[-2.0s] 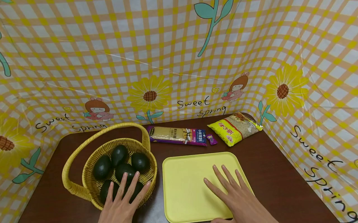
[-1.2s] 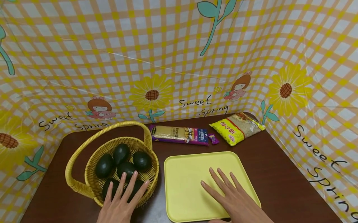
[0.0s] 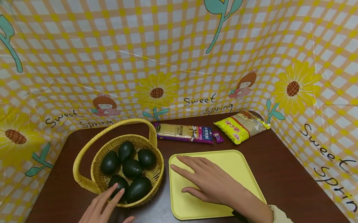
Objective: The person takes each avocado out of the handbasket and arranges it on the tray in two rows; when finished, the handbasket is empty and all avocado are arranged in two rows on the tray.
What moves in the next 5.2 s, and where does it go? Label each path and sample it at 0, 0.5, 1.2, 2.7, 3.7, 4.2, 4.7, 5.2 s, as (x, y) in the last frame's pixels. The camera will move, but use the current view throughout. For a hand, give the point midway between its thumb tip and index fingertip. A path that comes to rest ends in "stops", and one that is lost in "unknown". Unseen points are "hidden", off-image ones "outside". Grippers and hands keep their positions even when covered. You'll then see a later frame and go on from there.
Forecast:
left hand: (142, 199) (133, 198) (127, 197) stops
right hand: (186, 178) (168, 171) (156, 163) (151, 160) (152, 164) (152, 165) (152, 164) (152, 162)

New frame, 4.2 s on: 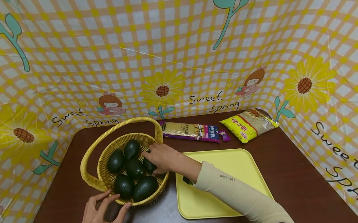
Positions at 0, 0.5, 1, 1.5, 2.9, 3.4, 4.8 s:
dark green avocado: (150, 163) (150, 163) (150, 160) (152, 157) (173, 156) (181, 157) (182, 162)
right hand: (158, 164) (158, 163) (158, 161) (159, 160) (180, 160) (186, 160) (187, 166)

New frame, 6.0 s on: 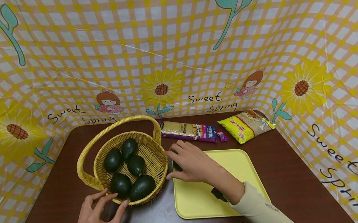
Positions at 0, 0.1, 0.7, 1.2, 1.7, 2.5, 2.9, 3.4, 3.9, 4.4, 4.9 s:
right hand: (175, 165) (172, 166) (161, 176) (157, 179) (154, 180) (146, 183) (146, 187) (141, 188) (148, 188) (148, 187) (150, 184)

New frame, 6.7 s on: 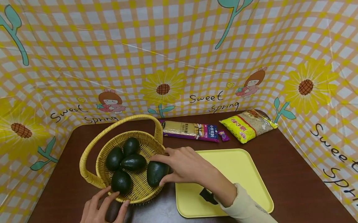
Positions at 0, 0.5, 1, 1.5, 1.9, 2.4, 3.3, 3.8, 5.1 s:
dark green avocado: (158, 173) (163, 173) (171, 169) (179, 165) (185, 161) (188, 160) (196, 158) (200, 158) (199, 158)
right hand: (164, 171) (170, 172) (178, 168) (187, 164) (192, 161) (195, 161) (204, 158) (208, 159) (208, 156)

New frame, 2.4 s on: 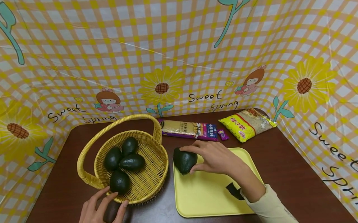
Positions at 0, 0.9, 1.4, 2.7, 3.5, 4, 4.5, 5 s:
dark green avocado: (187, 160) (195, 158) (199, 158) stops
right hand: (195, 160) (203, 158) (207, 158) (208, 156) (203, 155) (197, 155) (187, 159) (174, 169)

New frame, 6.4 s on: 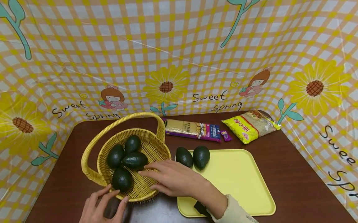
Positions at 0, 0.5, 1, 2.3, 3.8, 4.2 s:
right hand: (154, 180) (148, 180) (143, 179) (131, 180) (133, 184) (135, 183)

